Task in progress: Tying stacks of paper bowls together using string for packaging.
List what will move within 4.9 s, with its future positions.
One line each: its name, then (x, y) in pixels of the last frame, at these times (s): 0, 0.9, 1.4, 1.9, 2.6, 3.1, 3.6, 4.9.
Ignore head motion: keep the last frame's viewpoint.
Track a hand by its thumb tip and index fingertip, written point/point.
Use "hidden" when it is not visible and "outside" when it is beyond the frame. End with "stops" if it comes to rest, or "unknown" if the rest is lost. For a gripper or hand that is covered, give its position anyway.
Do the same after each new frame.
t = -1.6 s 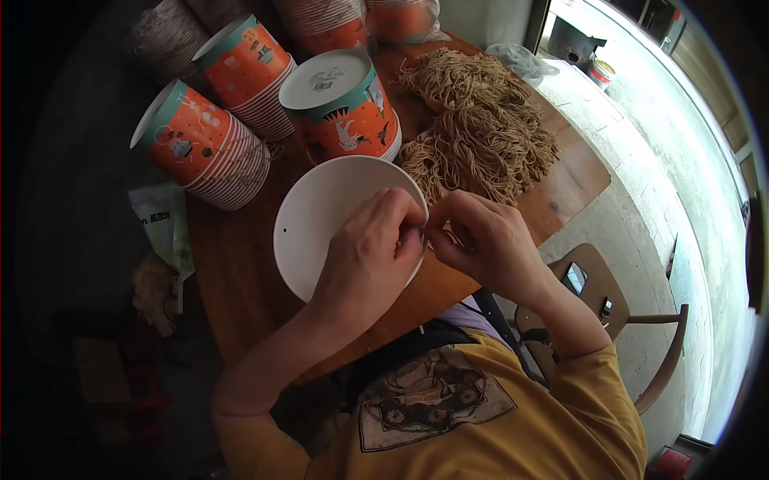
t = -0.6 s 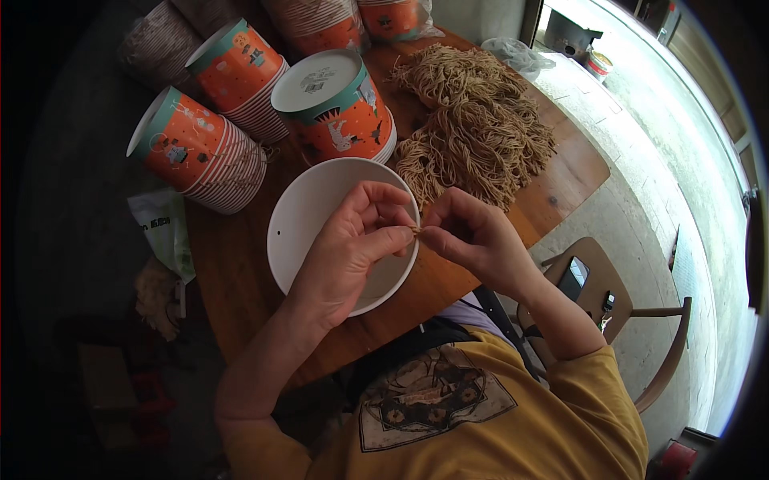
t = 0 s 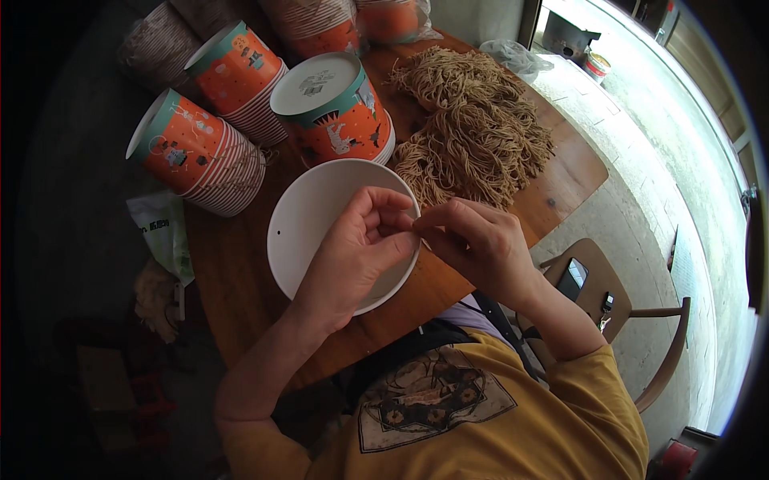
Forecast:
orange paper bowl with white interior: (330, 230) (328, 232) (333, 228) (339, 225) (311, 224) (282, 233) (273, 241) (273, 241)
single length of tan twine: (415, 226) (420, 244) (425, 253) (395, 253) (338, 254) (337, 218) (311, 242) (318, 226)
left hand: (415, 230)/(406, 206) (399, 224)/(397, 219) (385, 289)/(385, 239) (391, 288)/(398, 241) (233, 264)/(244, 266) (220, 234)/(230, 231) (371, 313)/(346, 261) (369, 313)/(349, 320)
right hand: (429, 238)/(429, 228) (427, 260)/(436, 255) (454, 249)/(454, 235) (394, 320)/(392, 308) (502, 231)/(468, 233) (475, 216)/(460, 215) (373, 288)/(363, 277) (368, 288)/(352, 287)

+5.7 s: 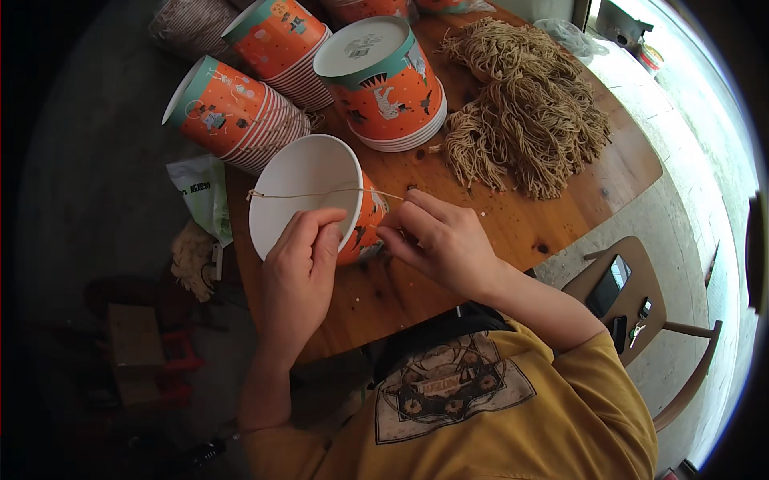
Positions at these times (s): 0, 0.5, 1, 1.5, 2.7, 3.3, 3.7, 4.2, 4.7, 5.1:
single length of tan twine: (358, 190) (355, 189) (356, 190) (355, 186) (350, 174) (362, 167) (353, 159) (350, 158) (338, 174) (344, 173)
left hand: (334, 230)/(336, 217) (340, 218)/(347, 205) (344, 219)/(351, 205) (353, 211)/(354, 210) (341, 205)/(342, 208) (356, 203)/(359, 203) (332, 198)/(331, 202) (348, 194)/(354, 192) (311, 212)/(304, 209) (294, 207)/(286, 203)
right hand: (387, 235)/(398, 229) (379, 220)/(387, 218) (374, 219)/(383, 217) (371, 213)/(381, 216) (382, 200)/(378, 213) (373, 211)/(390, 205) (380, 207)/(384, 194) (375, 207)/(379, 194) (387, 210)/(389, 203) (400, 209)/(396, 203)

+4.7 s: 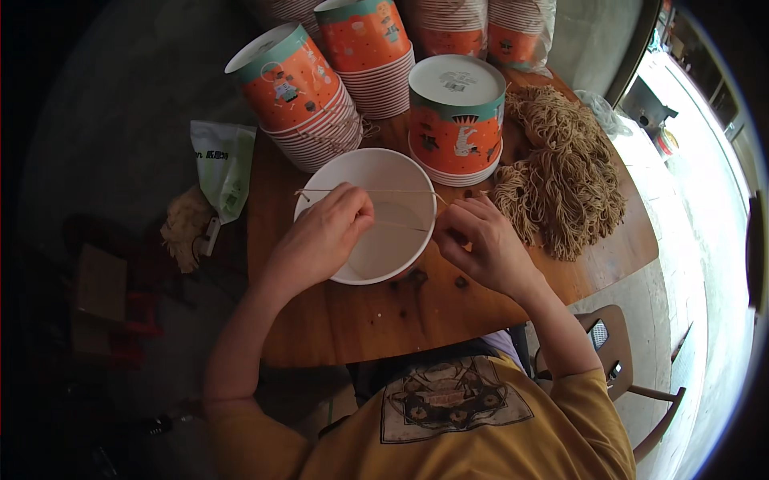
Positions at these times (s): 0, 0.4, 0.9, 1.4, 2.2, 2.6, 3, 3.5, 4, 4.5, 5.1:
orange paper bowl with white interior: (370, 220) (373, 220) (365, 213) (367, 215) (382, 226) (385, 219) (390, 218) (403, 215) (426, 211) (441, 213) (445, 213)
single length of tan twine: (406, 192) (413, 193) (392, 190) (393, 192) (366, 196) (368, 192) (380, 195) (460, 179) (479, 196) (496, 209) (488, 214)
left hand: (367, 219)/(359, 215) (351, 210)/(344, 203) (425, 210)/(435, 222) (418, 200)/(430, 201) (432, 214)/(438, 205) (441, 211)/(450, 206) (456, 222)/(460, 217) (466, 220)/(465, 223) (482, 226)/(482, 225) (493, 223)/(495, 224) (499, 223)/(508, 213)
right hand: (442, 239)/(447, 234) (452, 241)/(452, 235) (444, 242)/(445, 231) (443, 243)/(442, 231) (463, 239)/(468, 231) (457, 222)/(460, 207) (457, 215)/(462, 205) (489, 198)/(490, 188) (490, 219)/(486, 198) (512, 223)/(505, 209) (515, 229)/(507, 200)

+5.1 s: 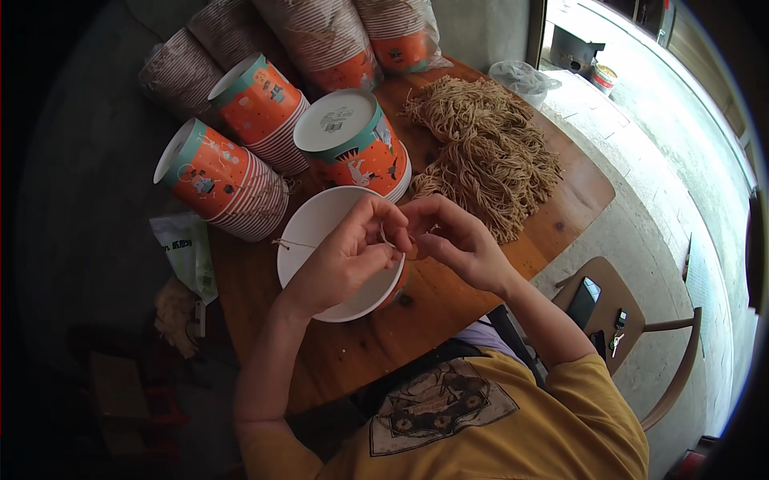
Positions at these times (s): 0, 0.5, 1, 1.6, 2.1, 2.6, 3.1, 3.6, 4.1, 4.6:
orange paper bowl with white interior: (341, 252) (341, 254) (341, 247) (344, 241) (348, 238) (349, 236) (353, 236) (359, 237) stops
single length of tan twine: (386, 236) (403, 238) (405, 221) (306, 240) (398, 194) (407, 195) (414, 211) (312, 238) (423, 230) (415, 234)
left hand: (396, 241)/(402, 229) (390, 226)/(400, 219) (386, 216)/(394, 214) (408, 211)/(415, 209) (409, 207)/(417, 215) (408, 200)/(414, 208) (408, 209)/(415, 205) (418, 224)/(423, 215) (417, 241)/(419, 220) (416, 244)/(413, 220)
right hand: (421, 239)/(405, 215) (411, 251)/(409, 242) (423, 228)/(421, 224) (402, 196)/(382, 197) (407, 184)/(392, 186) (426, 199)/(427, 192) (421, 231)/(424, 231) (427, 217)/(417, 205) (434, 225)/(441, 219) (428, 231)/(424, 220)

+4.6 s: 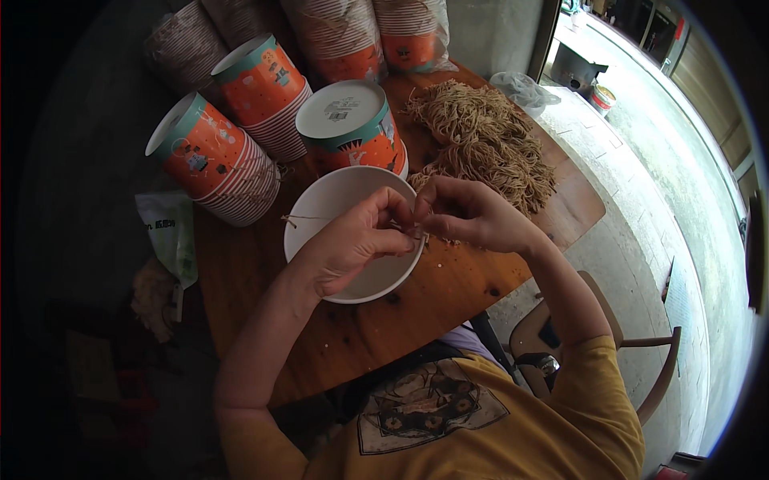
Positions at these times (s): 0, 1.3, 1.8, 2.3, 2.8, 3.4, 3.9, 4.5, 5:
orange paper bowl with white interior: (353, 233) (348, 220) (348, 219) (348, 219) (348, 218) (350, 217) stops
single length of tan twine: (412, 232) (395, 217) (331, 204) (333, 203) (315, 201) (321, 202) (322, 201) (326, 201) (336, 206)
left hand: (412, 242)/(411, 218) (389, 226)/(389, 202) (398, 226)/(393, 217) (396, 223)/(393, 215) (402, 225)/(391, 220) (409, 219)/(399, 186) (409, 216)/(398, 193) (413, 218)/(401, 195) (408, 228)/(406, 205)

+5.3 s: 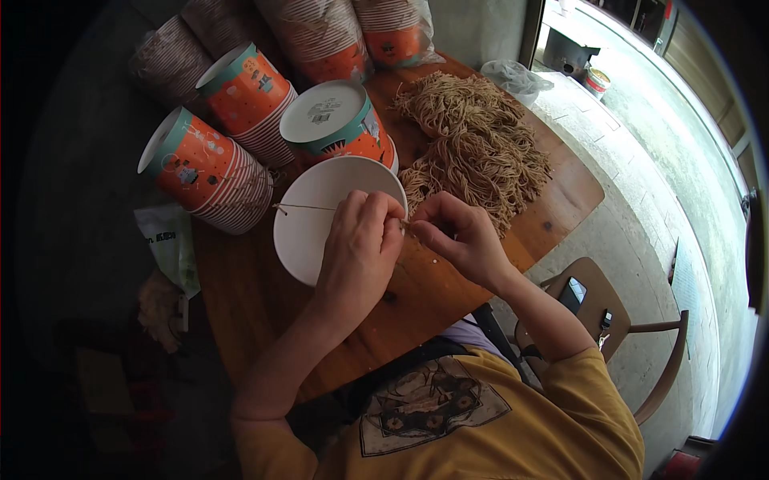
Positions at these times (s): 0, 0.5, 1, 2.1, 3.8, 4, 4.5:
left hand: (391, 219)/(391, 211) (397, 224)/(397, 214) (398, 230)/(402, 208) (400, 234)/(400, 213) (400, 221)/(399, 216) (402, 224)/(398, 213) (405, 227)/(400, 216)
right hand: (416, 227)/(423, 223) (419, 229)/(423, 223) (421, 227)/(423, 223) (416, 224)/(415, 217) (419, 232)/(414, 232) (419, 243)/(418, 233) (415, 236)/(420, 231)

